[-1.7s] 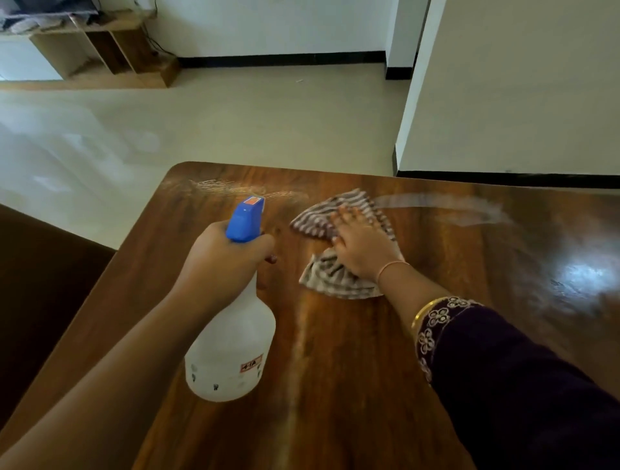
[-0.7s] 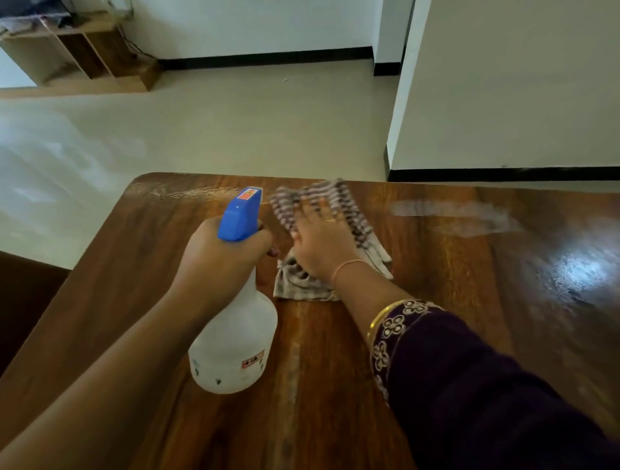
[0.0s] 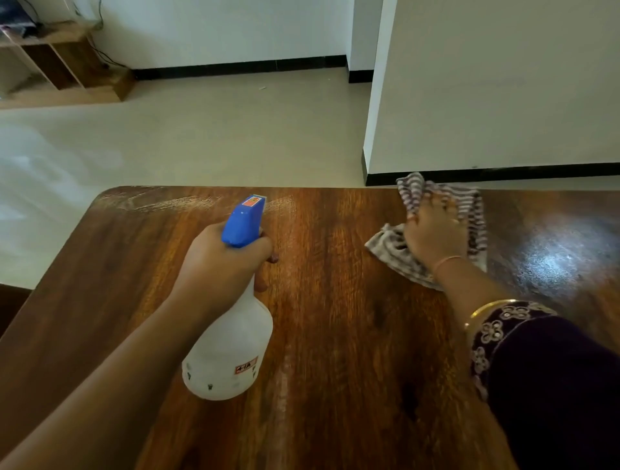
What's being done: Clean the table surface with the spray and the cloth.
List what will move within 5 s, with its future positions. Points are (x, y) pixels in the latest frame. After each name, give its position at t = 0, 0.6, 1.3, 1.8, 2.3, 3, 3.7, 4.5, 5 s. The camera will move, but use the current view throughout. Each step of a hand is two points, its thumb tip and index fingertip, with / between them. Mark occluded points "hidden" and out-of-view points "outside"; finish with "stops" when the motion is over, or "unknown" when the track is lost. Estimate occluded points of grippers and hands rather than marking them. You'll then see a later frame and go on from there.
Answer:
white spray bottle with blue nozzle: (232, 318) (234, 317) (241, 323) (245, 323) (246, 325) (240, 322) (241, 322) (248, 319) (350, 341)
checkered cloth: (432, 233) (426, 241) (435, 264) (444, 212) (439, 244) (450, 211) (407, 235) (444, 274) (454, 289)
left hand: (267, 240)/(267, 246) (271, 239)/(268, 245) (281, 245)/(278, 252) (286, 246)/(282, 255) (286, 245)/(284, 255) (280, 244)/(281, 251) (281, 244)/(281, 251) (293, 247)/(291, 254) (407, 272)/(400, 281)
right hand: (412, 214)/(426, 187) (406, 221)/(418, 198) (435, 209)/(425, 211) (470, 191)/(460, 188) (455, 237)/(468, 233) (421, 220)/(440, 190) (399, 250)/(391, 224) (437, 291)/(434, 261) (443, 305)/(434, 268)

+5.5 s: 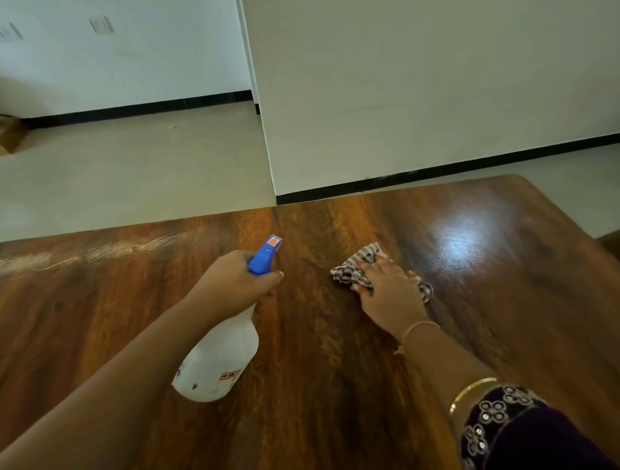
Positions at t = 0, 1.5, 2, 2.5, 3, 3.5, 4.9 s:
white spray bottle with blue nozzle: (227, 337) (243, 318) (240, 318) (234, 320) (233, 316) (245, 317) (418, 264)
checkered cloth: (370, 271) (427, 219) (315, 211) (250, 238) (383, 229) (426, 235) (545, 248)
left hand: (279, 271)/(269, 283) (269, 251)/(265, 259) (268, 251)/(267, 254) (257, 253)/(249, 258) (259, 251)/(259, 257) (282, 254)/(273, 262) (460, 218)/(456, 223)
right hand: (355, 283)/(361, 258) (409, 221)/(422, 215) (307, 217)/(307, 200) (242, 265)/(239, 248) (362, 234)/(373, 223) (412, 242)/(417, 228) (526, 247)/(535, 227)

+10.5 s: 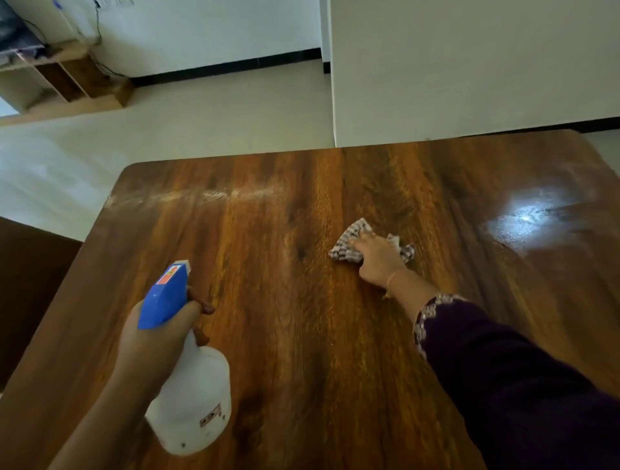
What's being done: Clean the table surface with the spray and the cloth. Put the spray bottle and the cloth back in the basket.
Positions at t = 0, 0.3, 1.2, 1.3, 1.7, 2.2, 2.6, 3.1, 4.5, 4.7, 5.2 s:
white spray bottle with blue nozzle: hidden (209, 366) outside outside hidden hidden hidden outside outside stops
checkered cloth: (363, 244) (340, 330) outside outside outside hidden hidden hidden hidden hidden hidden
right hand: (363, 263)/(351, 236) (351, 347)/(323, 318) outside outside outside unknown

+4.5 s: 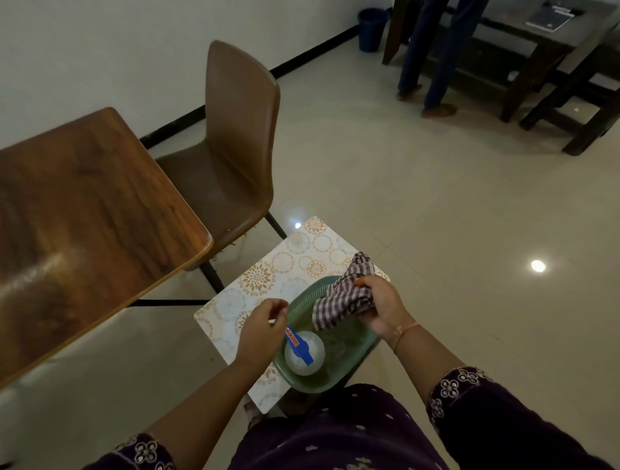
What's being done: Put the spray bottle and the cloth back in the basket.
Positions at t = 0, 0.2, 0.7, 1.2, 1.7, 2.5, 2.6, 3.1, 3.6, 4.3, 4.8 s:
checkered cloth: (344, 295) (339, 294) (337, 305) (330, 296) (324, 280) (325, 272) (328, 272) (327, 275) (351, 273) (348, 293) (339, 294)
left hand: (284, 307)/(287, 303) (312, 289)/(320, 307) (313, 291)/(313, 290) (320, 262)/(313, 256) (311, 257)/(313, 260) (307, 247)/(315, 250) (300, 247)/(308, 253) (283, 270)/(295, 264) (310, 306)/(322, 306) (327, 281)/(303, 261) (318, 277)/(312, 273)
right hand: (352, 283)/(351, 280) (348, 281)/(339, 278) (353, 292)/(344, 289) (360, 285)/(360, 282) (315, 292)/(330, 255) (328, 284)/(348, 245) (346, 276)/(351, 252) (382, 258)/(359, 247) (365, 255)/(357, 212) (372, 272)/(362, 257) (372, 294)/(373, 294)

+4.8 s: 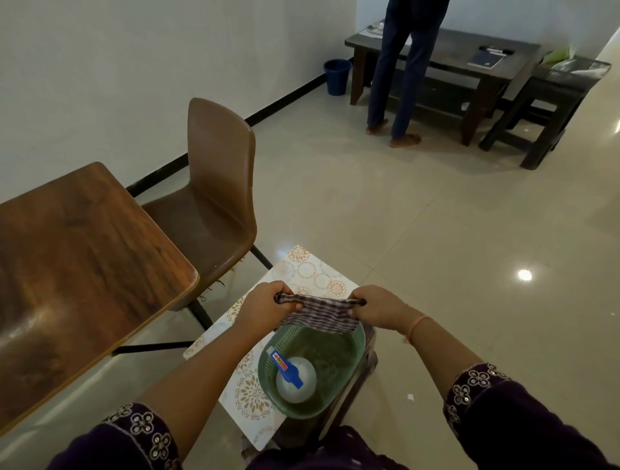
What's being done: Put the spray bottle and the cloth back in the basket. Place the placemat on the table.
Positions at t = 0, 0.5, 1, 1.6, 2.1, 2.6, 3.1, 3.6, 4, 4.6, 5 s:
white spray bottle with blue nozzle: (294, 377) (294, 377) (294, 377) (294, 377) (294, 377) (294, 377) (294, 377) (294, 378) (332, 388) (348, 381) (326, 369)
checkered cloth: (321, 313) (320, 322) (322, 335) (325, 342) (326, 340) (323, 338) (321, 341) (321, 343) (354, 352) (370, 351) (349, 342)
green plastic basket: (312, 363) (312, 363) (312, 363) (312, 363) (312, 363) (312, 363) (312, 363) (315, 359) (353, 366) (372, 363) (350, 352)
white placemat with circular floral pattern: (274, 341) (274, 341) (274, 341) (274, 341) (274, 341) (274, 341) (274, 341) (274, 341) (282, 335) (280, 332) (259, 297)
left hand: (298, 298)/(293, 296) (300, 290)/(295, 296) (304, 319)/(312, 301) (314, 328)/(320, 321) (302, 338)/(301, 334) (307, 335)/(307, 337) (280, 335)/(276, 330) (274, 348)/(278, 346) (257, 383)/(238, 368) (243, 387)/(245, 396) (206, 327)/(203, 320)
right hand: (351, 310)/(353, 310) (350, 305)/(345, 308) (343, 339)/(344, 318) (332, 349)/(331, 358) (324, 365)/(323, 370) (327, 355)/(326, 352) (345, 368)/(375, 360) (327, 380)/(339, 366) (376, 405)/(378, 380) (394, 406)/(392, 385) (372, 393)/(369, 374)

